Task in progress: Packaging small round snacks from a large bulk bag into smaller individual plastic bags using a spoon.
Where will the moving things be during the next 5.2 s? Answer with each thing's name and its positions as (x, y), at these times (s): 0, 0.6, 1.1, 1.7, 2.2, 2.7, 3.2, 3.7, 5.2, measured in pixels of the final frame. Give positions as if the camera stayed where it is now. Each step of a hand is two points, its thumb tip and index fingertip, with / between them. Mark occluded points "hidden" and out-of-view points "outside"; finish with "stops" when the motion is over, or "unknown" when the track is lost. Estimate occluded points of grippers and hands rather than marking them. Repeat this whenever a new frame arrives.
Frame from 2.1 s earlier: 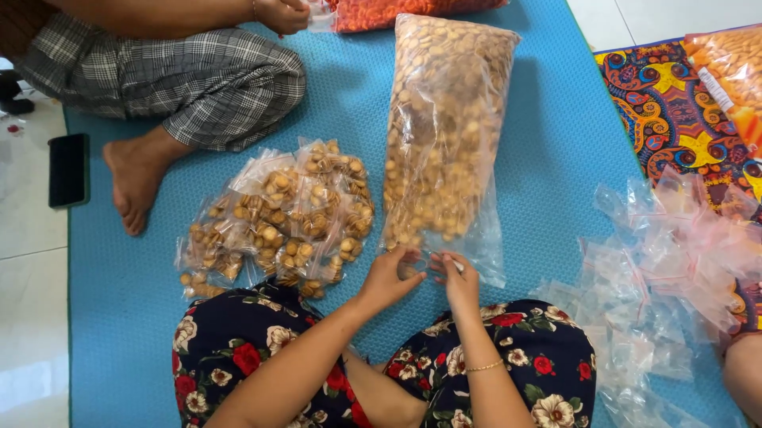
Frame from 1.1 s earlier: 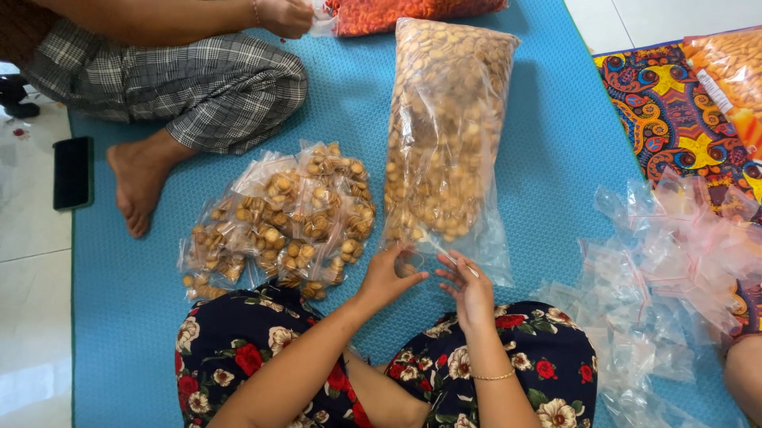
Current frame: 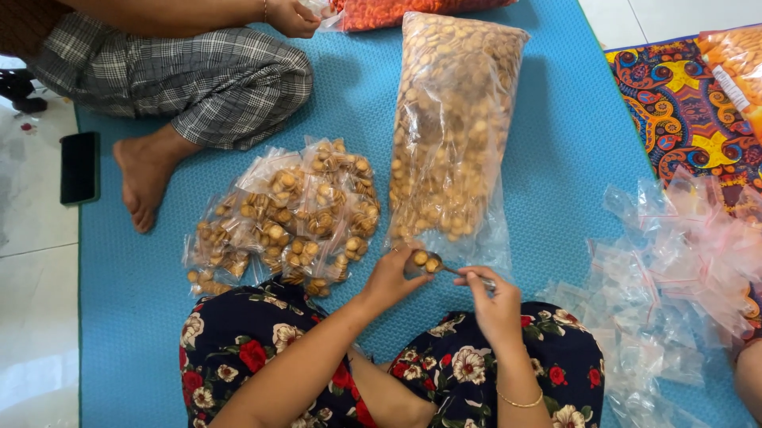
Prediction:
small metal spoon: (454, 271) (441, 277) (458, 251) (443, 242) (427, 231) stops
small clear zip bag: (418, 266) (418, 268) (414, 261) (423, 266) (426, 267) (423, 277) (426, 267) (429, 273) (282, 232)
left hand: (429, 283)/(422, 251) (431, 280)/(429, 248) (437, 267)/(414, 240) (430, 270)/(412, 260) (419, 269)/(423, 241) (428, 265)/(424, 247) (415, 253)/(417, 251) (422, 259)/(423, 257) (299, 231)/(285, 215)
right hand: (470, 277)/(457, 274) (447, 289)/(442, 282) (466, 263)/(459, 264) (442, 270)/(442, 252) (438, 266)/(438, 257) (428, 273)/(431, 277) (445, 269)/(444, 260) (426, 264)/(433, 259) (561, 300)/(580, 281)

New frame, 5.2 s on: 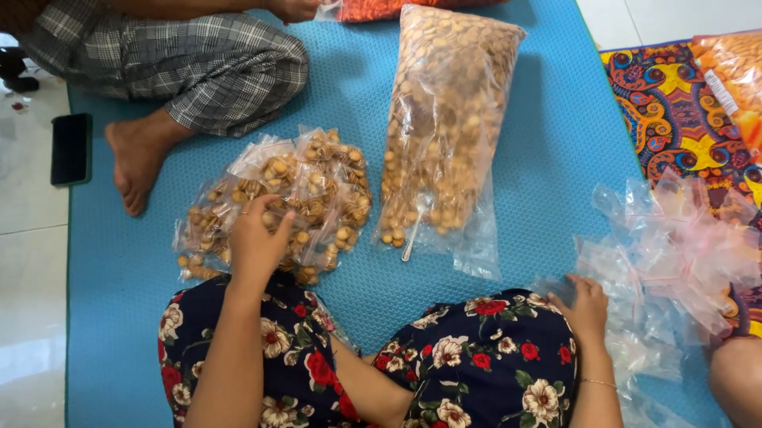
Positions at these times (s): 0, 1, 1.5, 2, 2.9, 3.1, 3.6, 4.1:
small clear zip bag: (275, 216) (276, 198) stops
small clear zip bag: (555, 291) (421, 274) (421, 269) (423, 271) (406, 271) (400, 271) (404, 283) (406, 279)
left hand: (292, 216)/(279, 200) (418, 258)/(426, 258) (415, 258)/(415, 252) (421, 267)/(416, 255) (415, 282)/(426, 258) (407, 288)/(421, 254) (402, 305)/(421, 270) (408, 291)/(420, 263)
right hand: (547, 294)/(567, 276) (426, 260)/(432, 257) (430, 263)/(431, 257) (430, 259)/(437, 253) (421, 270)/(412, 265) (408, 278)/(410, 283) (385, 315)/(409, 310) (392, 301)/(413, 270)

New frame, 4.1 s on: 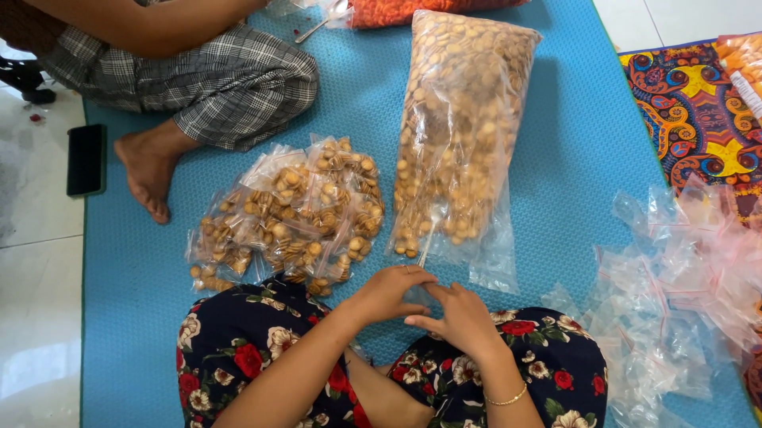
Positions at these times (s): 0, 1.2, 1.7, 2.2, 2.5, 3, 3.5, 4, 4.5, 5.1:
small metal spoon: (431, 234) (439, 235) (451, 267) (441, 255) (449, 254) (462, 269) (451, 260) (464, 259) (465, 276) (449, 272)
small clear zip bag: (420, 297) (409, 294) (410, 291) (414, 284) (416, 280) (420, 271) stops
left hand: (423, 310)/(435, 282) (410, 313)/(416, 281) (417, 310)/(419, 280) (424, 298)/(423, 274) (427, 296)/(425, 270) (431, 283)/(424, 254) stops
right hand: (406, 321)/(427, 286) (436, 266)/(433, 248) (458, 262)/(450, 271) (459, 259)/(444, 254) (479, 265)/(464, 262) (469, 279)/(467, 279) (466, 269)/(456, 261) (491, 276)/(479, 266) (508, 273)/(482, 279) (466, 282)/(463, 275)

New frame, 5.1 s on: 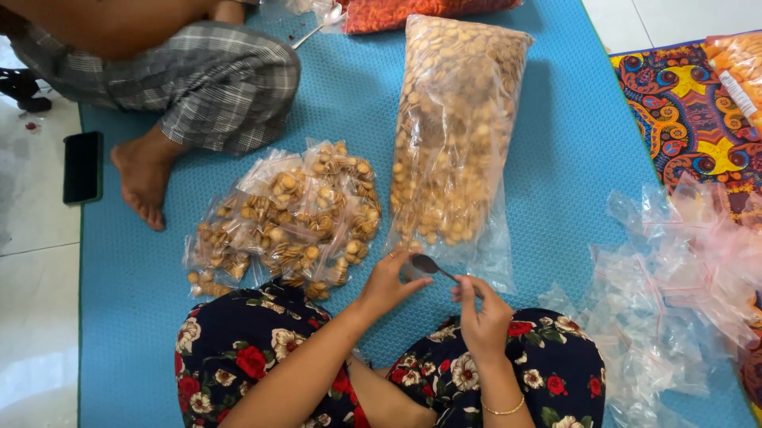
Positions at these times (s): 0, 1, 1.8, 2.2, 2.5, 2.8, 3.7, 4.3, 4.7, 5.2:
small metal spoon: (445, 273) (455, 254) (457, 259) (464, 262) (466, 264) (463, 272) (474, 267) (456, 262) (453, 259) (449, 257)
right hand: (462, 283)/(459, 276) (466, 262)/(463, 259) (478, 270)/(466, 262) (493, 274)/(479, 266) (503, 277)/(489, 272) (498, 279)/(483, 275) (496, 281)/(487, 273) (473, 273)/(463, 269) (465, 265)/(456, 259) (463, 265)/(453, 256)

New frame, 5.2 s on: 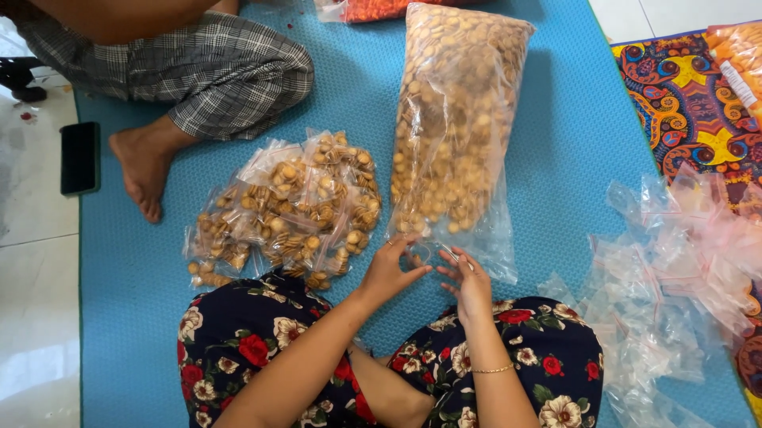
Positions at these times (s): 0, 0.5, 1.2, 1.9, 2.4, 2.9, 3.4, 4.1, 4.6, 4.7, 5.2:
small metal spoon: (449, 250) (446, 245) (454, 256) (448, 238) (440, 236) stops
small clear zip bag: (417, 257) (417, 255) (415, 252) (412, 249) (416, 254) (422, 259) (427, 264) (427, 270) (431, 266) (429, 264) (311, 226)
left hand: (430, 269)/(421, 238) (430, 268)/(419, 236) (431, 264)/(414, 233) (421, 248)/(416, 235) (411, 241)/(421, 253) (421, 247)/(426, 246) (428, 258)/(427, 250) (429, 263)/(432, 254) (424, 251)/(432, 254) (425, 252)/(432, 257) (298, 215)/(306, 216)
right hand: (463, 257)/(453, 249) (470, 258)/(459, 251) (477, 271)/(463, 264) (449, 251)/(453, 235) (444, 258)/(443, 242) (429, 259)/(432, 259) (435, 256)/(439, 256) (426, 258)/(431, 254) (438, 258)/(442, 258) (444, 257)/(444, 261) (556, 253)/(552, 258)

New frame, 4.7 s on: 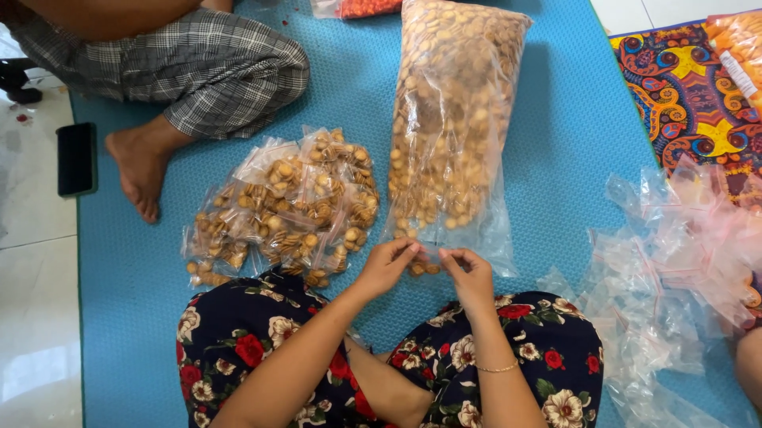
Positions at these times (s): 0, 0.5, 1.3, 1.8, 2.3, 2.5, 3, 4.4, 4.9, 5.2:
small clear zip bag: (425, 259) (306, 223) (260, 211) (258, 226) stops
small clear zip bag: hidden hidden (547, 276) (534, 270) (535, 247) (432, 294) (426, 285) (415, 293) (413, 310) (412, 302)
left hand: (421, 247)/(428, 252) (292, 212)/(300, 212) (256, 220)/(238, 202) (353, 258)/(334, 232) (403, 295)/(403, 275) (409, 282)/(427, 282) (420, 304)/(418, 293) (416, 309)/(423, 289) (416, 326)/(422, 295) (418, 316)/(418, 288)
right hand: (440, 252)/(440, 256) (552, 246)/(548, 252) (550, 283)/(559, 268) (525, 281)/(536, 271) (545, 252)/(551, 251) (443, 308)/(444, 295) (435, 290)/(445, 268) (410, 330)/(410, 309) (413, 335)/(418, 328) (430, 319)/(413, 297)

